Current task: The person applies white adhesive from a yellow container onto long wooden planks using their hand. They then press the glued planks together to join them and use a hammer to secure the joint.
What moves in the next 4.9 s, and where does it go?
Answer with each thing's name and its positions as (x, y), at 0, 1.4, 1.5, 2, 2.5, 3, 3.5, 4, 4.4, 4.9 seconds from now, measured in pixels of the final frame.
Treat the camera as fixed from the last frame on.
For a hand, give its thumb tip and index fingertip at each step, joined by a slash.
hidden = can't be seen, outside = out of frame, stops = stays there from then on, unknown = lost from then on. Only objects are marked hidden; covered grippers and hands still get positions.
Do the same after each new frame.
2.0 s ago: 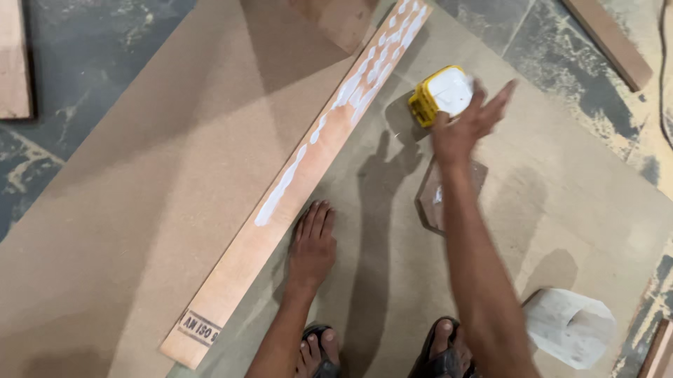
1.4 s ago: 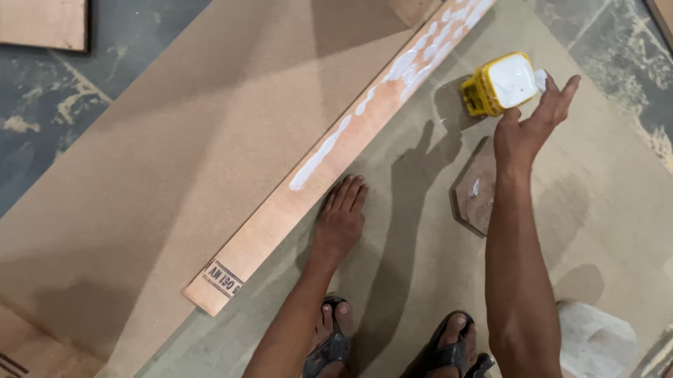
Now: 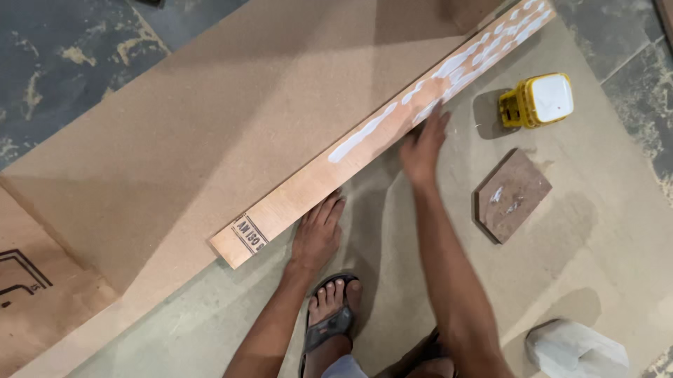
left hand: (335, 225)/(341, 200) (338, 224)/(342, 202) (341, 225)/(344, 203) (384, 195)/(393, 177) (380, 195)/(390, 177) (374, 200)/(378, 184) (369, 197)/(375, 179) (356, 208)/(366, 185) (359, 202)/(372, 180) (360, 206)/(374, 182)
right hand: (411, 137)/(440, 103) (400, 175)/(397, 143) (440, 147)/(453, 121) (488, 125)/(525, 92) (465, 144)/(486, 112) (434, 102)/(451, 73) (407, 110)/(429, 86) (373, 145)/(399, 115) (363, 154)/(397, 111) (361, 158)/(372, 102)

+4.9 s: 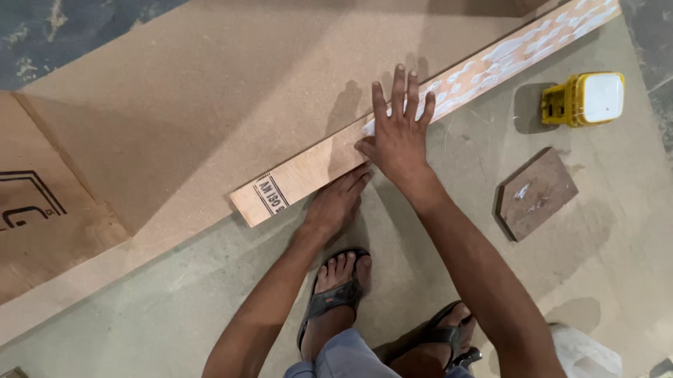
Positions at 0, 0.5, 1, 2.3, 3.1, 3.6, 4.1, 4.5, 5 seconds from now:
long glue-coated wooden plank: (426, 107) (426, 107) (486, 114) (576, 77) (541, 83) stops
left hand: (351, 197)/(369, 173) (355, 196)/(365, 177) (330, 211)/(306, 162) (368, 203)/(365, 179) (351, 197)/(343, 164) (348, 194)/(341, 163) (346, 195)/(341, 157) (353, 194)/(350, 162) (425, 214)/(437, 194)
right hand: (357, 145)/(377, 82) (366, 144)/(399, 83) (576, 147)/(629, 122) (534, 155)/(575, 134) (430, 113)/(455, 82) (367, 156)/(406, 120) (334, 183)/(366, 144) (378, 177)/(394, 141) (558, 125)/(619, 96)

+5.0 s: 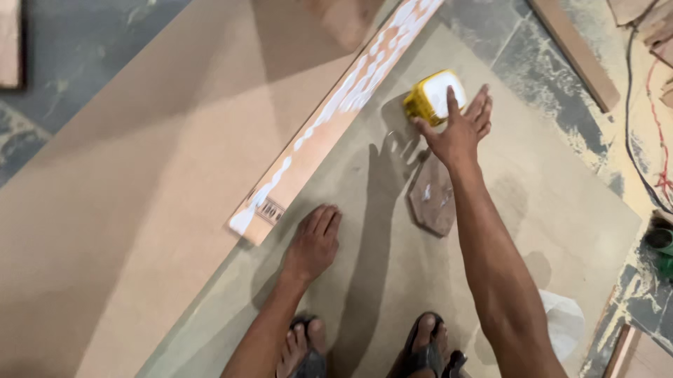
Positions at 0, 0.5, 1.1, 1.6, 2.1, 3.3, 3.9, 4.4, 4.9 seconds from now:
left hand: (334, 236)/(337, 215) (345, 222)/(348, 201) (342, 224)/(346, 203) (296, 258)/(296, 246) (273, 265)/(255, 241) stops
right hand: (417, 124)/(450, 87) (427, 130)/(462, 109) (457, 132)/(464, 97) (356, 145)/(359, 109) (347, 137)/(360, 98) (300, 228)/(298, 187) (430, 124)/(467, 82) (430, 116)/(462, 97) (426, 123)/(459, 96)

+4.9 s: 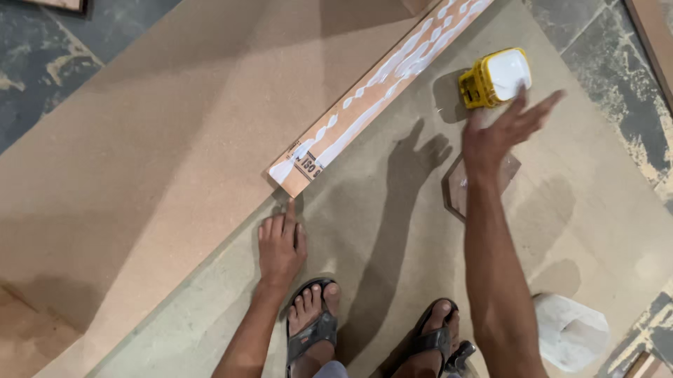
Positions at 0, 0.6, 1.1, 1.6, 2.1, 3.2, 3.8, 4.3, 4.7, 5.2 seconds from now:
left hand: (300, 227)/(289, 200) (296, 232)/(287, 204) (281, 231)/(266, 199) (293, 227)/(280, 202) (292, 224)/(282, 199) (305, 223)/(306, 211) (308, 224)/(310, 211) (309, 223)/(311, 211) (307, 220)/(308, 211) (300, 217)/(297, 206)
right hand: (479, 110)/(524, 87) (324, 203)/(334, 164) (299, 222)/(308, 179) (348, 147)/(374, 115) (346, 119)/(381, 94) (448, 114)/(485, 78) (492, 121)/(509, 105) (511, 123)/(527, 88) (499, 132)/(505, 108) (368, 170)/(381, 133)

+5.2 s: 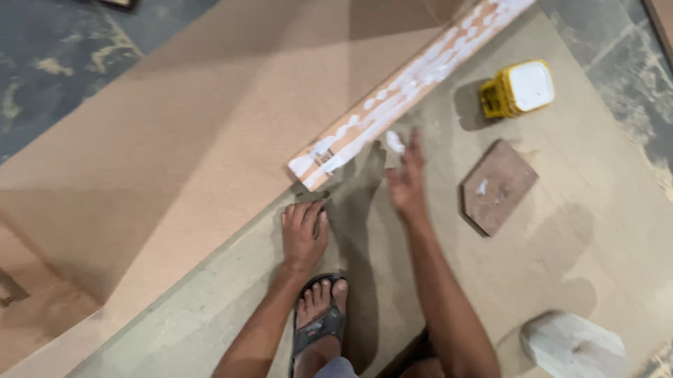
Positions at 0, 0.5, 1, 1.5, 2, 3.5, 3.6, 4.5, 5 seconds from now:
left hand: (324, 212)/(323, 201) (315, 207)/(310, 199) (317, 211)/(297, 186) (311, 217)/(294, 187) (318, 189)/(275, 160) (332, 216)/(336, 207) (335, 214)/(339, 204) (338, 215)/(340, 204) (343, 203)/(344, 189)
right hand: (392, 168)/(406, 131) (334, 164)/(360, 129) (287, 184)/(312, 146) (301, 180)/(318, 143) (385, 165)/(411, 132) (406, 58)/(433, 36) (407, 49)/(434, 35) (379, 78)/(412, 53) (360, 125)/(377, 70)

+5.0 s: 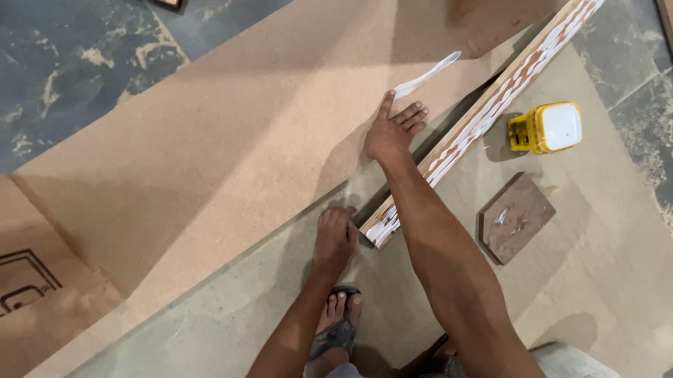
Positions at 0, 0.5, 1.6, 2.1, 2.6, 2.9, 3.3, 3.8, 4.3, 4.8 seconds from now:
left hand: (350, 223)/(353, 209) (350, 221)/(353, 210) outside outside outside (378, 326)/(376, 303) (454, 324)/(464, 309) (395, 318)/(405, 303) (302, 280)/(305, 259) (306, 273)/(307, 251)
right hand: (375, 147)/(396, 96) (381, 145)/(376, 106) (201, 373)/outside (247, 353)/(200, 337) (210, 316)/(197, 286) (453, 259)/(458, 240) (469, 208)/(499, 175) (478, 214)/(508, 182) (340, 211)/(341, 168) (334, 221)/(342, 172)

